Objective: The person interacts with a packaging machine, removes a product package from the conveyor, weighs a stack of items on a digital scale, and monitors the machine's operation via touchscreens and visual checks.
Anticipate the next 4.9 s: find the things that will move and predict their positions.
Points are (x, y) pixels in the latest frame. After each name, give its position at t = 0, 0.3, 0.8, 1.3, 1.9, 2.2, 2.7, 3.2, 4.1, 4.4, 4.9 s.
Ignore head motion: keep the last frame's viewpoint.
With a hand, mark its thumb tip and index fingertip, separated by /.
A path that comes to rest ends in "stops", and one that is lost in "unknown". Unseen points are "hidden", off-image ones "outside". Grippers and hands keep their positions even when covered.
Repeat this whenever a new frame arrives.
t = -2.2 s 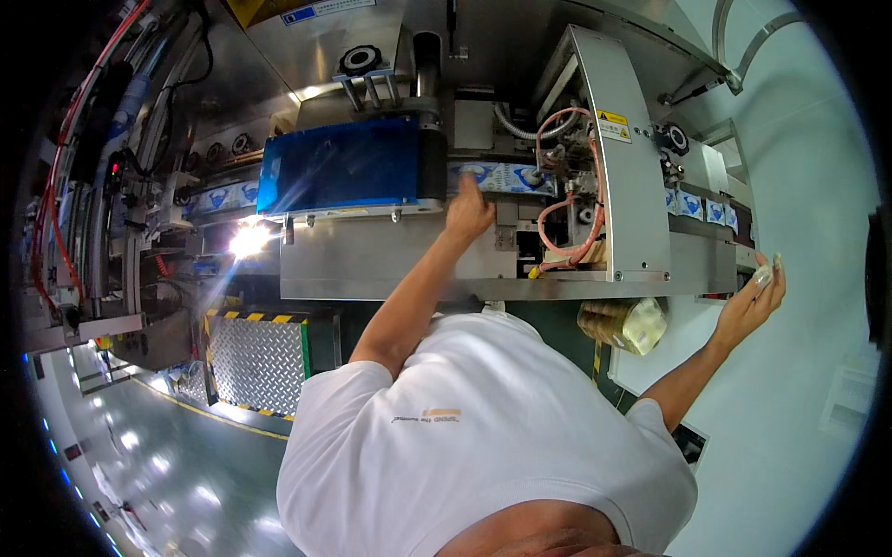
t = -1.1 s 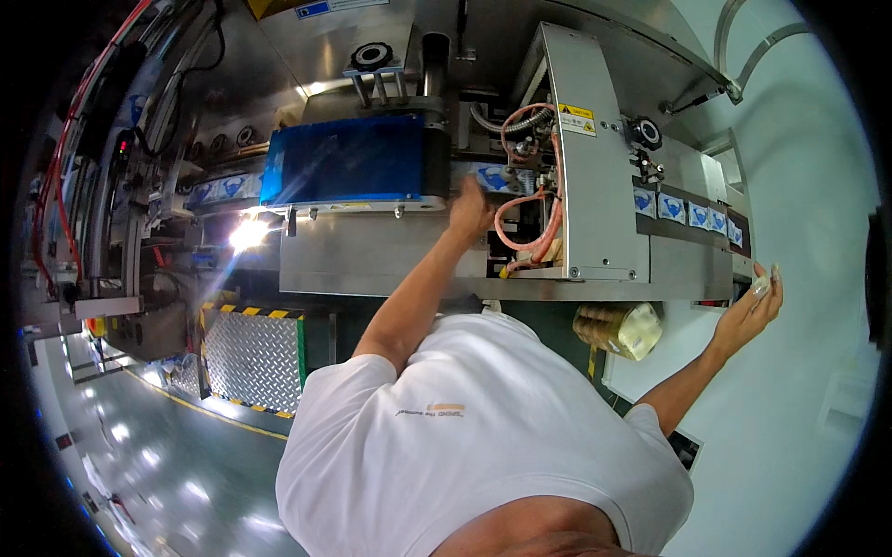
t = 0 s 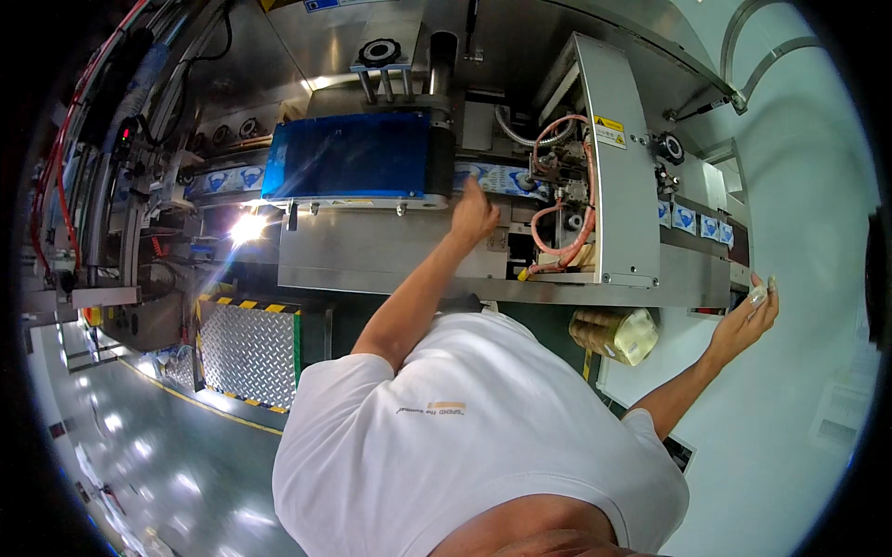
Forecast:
left hand: (494, 205)/(474, 180) (486, 206)/(466, 177) (489, 207)/(472, 180) (499, 209)/(480, 181) (500, 212)/(485, 183) (496, 238)/(480, 205) (366, 302)/(374, 319) (359, 281)/(367, 291) (366, 281)/(375, 295) (375, 280)/(382, 290) (380, 292)/(381, 301)
right hand: (759, 293)/(759, 275) (759, 294)/(760, 274) (760, 293)/(760, 276) (759, 293)/(759, 275) (759, 292)/(759, 274) (771, 246)/(770, 222) outside outside outside outside outside

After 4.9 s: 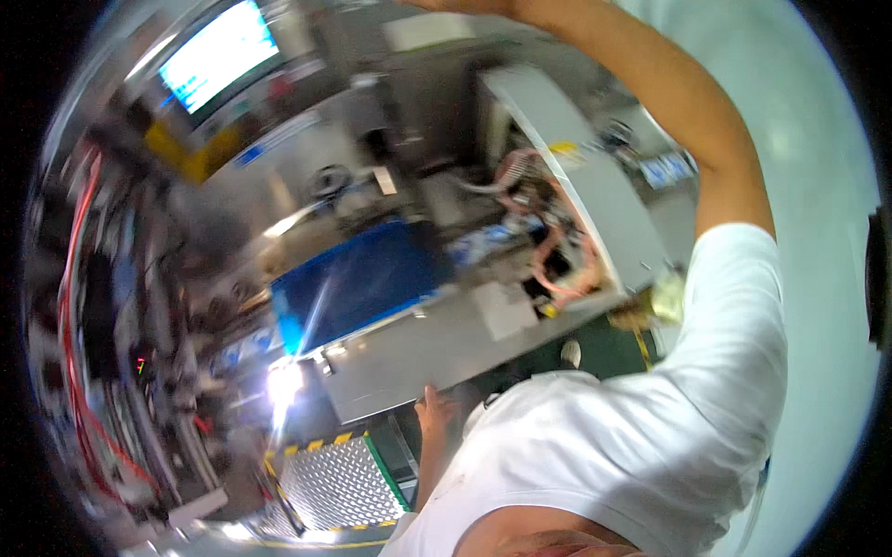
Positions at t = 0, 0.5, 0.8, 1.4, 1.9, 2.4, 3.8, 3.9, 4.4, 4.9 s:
blue whale-print wipes packet: hidden (650, 167) (650, 167) (650, 167) (651, 171) (671, 171) (685, 169) (684, 171) (700, 160) (704, 165)
blue whale-print wipes packet: hidden (671, 159) (671, 159) (667, 161) (688, 154) hidden hidden hidden hidden hidden
left hand: (431, 387)/(435, 393) (592, 363)/(585, 356) (648, 274)/(642, 261) (638, 180)/(617, 164) (632, 179)/(622, 179) (649, 184)/(641, 181) (667, 180)/(662, 179) (666, 182)/(663, 182) (621, 212)/(607, 196) (632, 216)/(628, 209)
right hand: outside (720, 194)/(724, 179) (680, 214)/(680, 198) (669, 172)/(670, 150) (682, 160)/(679, 146) (681, 186)/(672, 164) (685, 193)/(682, 177) (685, 193)/(682, 178) (705, 163)/(706, 171) (613, 193)/(599, 189)

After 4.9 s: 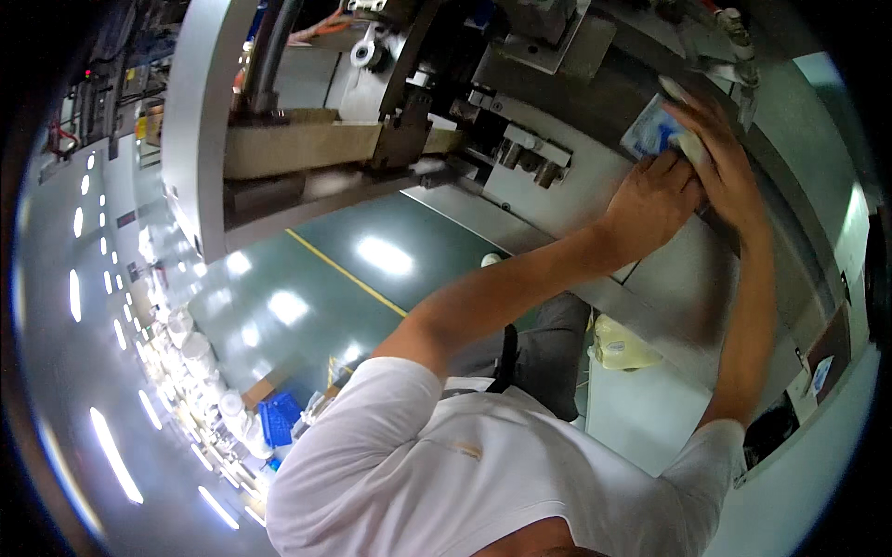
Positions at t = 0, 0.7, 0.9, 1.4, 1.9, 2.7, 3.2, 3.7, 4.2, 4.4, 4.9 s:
blue whale-print wipes packet: (658, 135) (479, 341) (474, 345) (452, 358) (434, 370) (451, 377) (342, 360) (214, 327) (179, 290) (171, 281) (150, 212)
crumpled blue packet wrapper: hidden hidden hidden hidden (582, 83) (647, 73) (702, 102) (292, 212) (182, 286) (174, 278) (152, 209)
left hand: (675, 212)/(681, 196) (495, 371)/(493, 362) (491, 370)/(487, 363) (474, 376)/(467, 371) (456, 383)/(450, 379) (457, 381)/(451, 376) (358, 367)/(351, 362) (225, 331)/(221, 332) (183, 291)/(178, 293) (174, 280)/(176, 280) (155, 216)/(158, 215)
right hand: (686, 144)/(672, 110) (546, 92)/(537, 57) (518, 90)/(520, 60) (515, 90)/(527, 47) (602, 113)/(623, 117) (659, 79)/(670, 91) (726, 119)/(739, 130) (388, 237)/(395, 243) (183, 282)/(187, 283) (170, 277)/(174, 277) (149, 213)/(150, 212)

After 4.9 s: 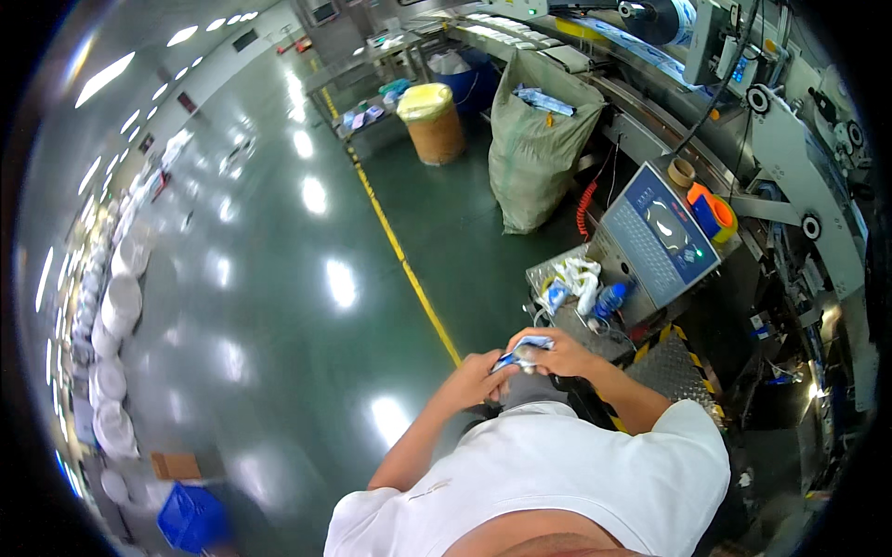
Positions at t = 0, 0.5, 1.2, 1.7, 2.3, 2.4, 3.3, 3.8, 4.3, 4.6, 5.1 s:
blue whale-print wipes packet: (521, 354) (530, 139) hidden hidden hidden hidden hidden hidden hidden hidden hidden
crumpled blue packet wrapper: (527, 351) (530, 139) hidden hidden hidden hidden hidden hidden hidden hidden hidden
large green woven sack: (538, 142) (538, 142) (540, 118) (544, 126) (511, 93) stops
wad of white wipes: hidden hidden (390, 45) (390, 45) (390, 45) (390, 45) (390, 45) (382, 48) (360, 47) (345, 55) (334, 63)
left hand: (507, 368)/(507, 368) (377, 266)/(376, 275) (493, 116)/(501, 107) (515, 135)/(521, 137) (416, 82)/(418, 79) (404, 80)/(405, 78) (384, 55)/(376, 48) (381, 54)/(380, 47) (351, 45)/(358, 46) (337, 49)/(344, 49) (335, 65)/(331, 64)
right hand: (522, 353)/(513, 349) (533, 142)/(537, 136) (560, 116)/(578, 111) (555, 165)/(560, 172) (536, 90)/(541, 91) (511, 77)/(516, 76) (402, 50)/(405, 47) (391, 52)/(392, 50) (371, 58)/(374, 48) (355, 67)/(355, 59) (339, 69)/(339, 61)

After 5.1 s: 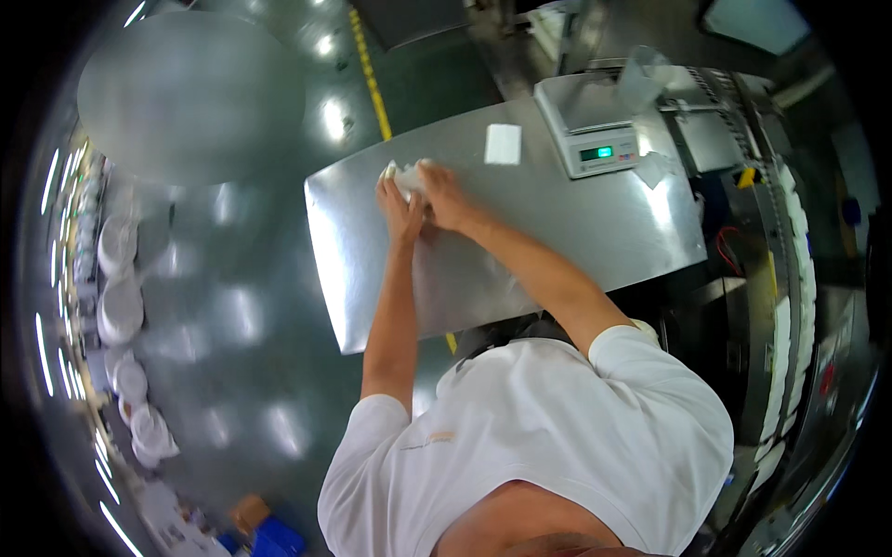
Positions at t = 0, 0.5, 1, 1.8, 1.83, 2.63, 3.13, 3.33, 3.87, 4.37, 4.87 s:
wad of white wipes: (408, 180) (420, 165) (424, 153) (424, 152) (425, 152) (651, 249) (663, 206) (663, 205) hidden hidden hidden
thin flat white wipe: (652, 168) (648, 168) (678, 215) (440, 144) (435, 145) hidden hidden hidden hidden hidden hidden
left hand: (413, 192)/(392, 170) (438, 175)/(411, 152) (431, 171)/(412, 144) (438, 191)/(406, 145) (436, 192)/(407, 145) (623, 281)/(632, 220) (612, 247)/(622, 232) (613, 244)/(624, 230) (587, 304)/(593, 292) (349, 421)/(355, 415) (265, 346)/(269, 344)
right hand: (426, 204)/(424, 165) (630, 185)/(643, 167) (679, 214)/(679, 208) (437, 159)/(443, 121) (427, 161)/(436, 123) (653, 263)/(667, 238) (667, 204)/(666, 207) (673, 205)/(674, 217) (739, 243)/(742, 235) (346, 256)/(349, 242) (306, 237)/(310, 231)

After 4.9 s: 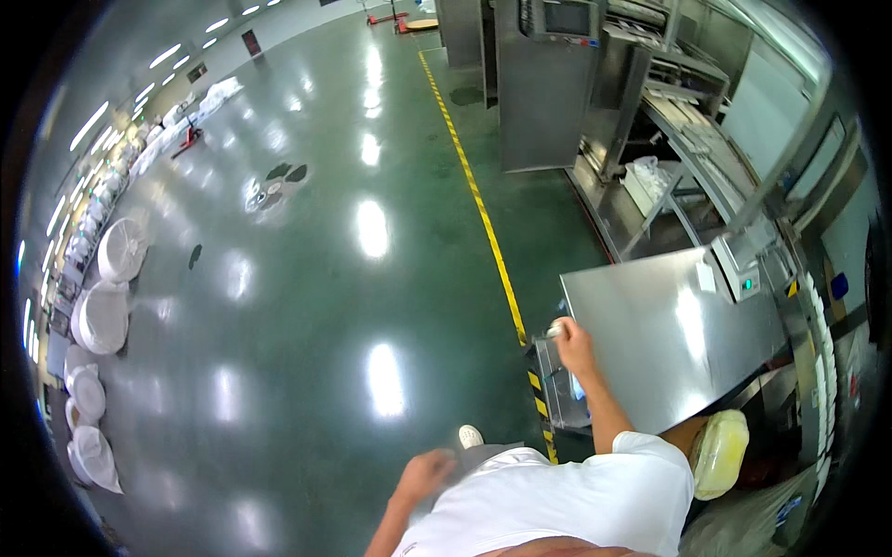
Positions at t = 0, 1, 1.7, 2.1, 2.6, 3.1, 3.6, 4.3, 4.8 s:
left hand: (450, 462)/(448, 459) (334, 161)/(335, 164) (332, 113)/(332, 115) (364, 73)/(365, 75) (377, 67)/(375, 69) (396, 49)/(397, 49) (400, 47)/(400, 48) (439, 47)/(439, 47) (451, 64)/(452, 66)
right hand: (558, 331)/(559, 325) (497, 221)/(497, 225) (430, 107)/(425, 112) (440, 84)/(441, 87) (435, 53)/(434, 56) (447, 62)/(443, 64) (446, 35)/(445, 37) (427, 51)/(426, 53) (448, 44)/(449, 47)

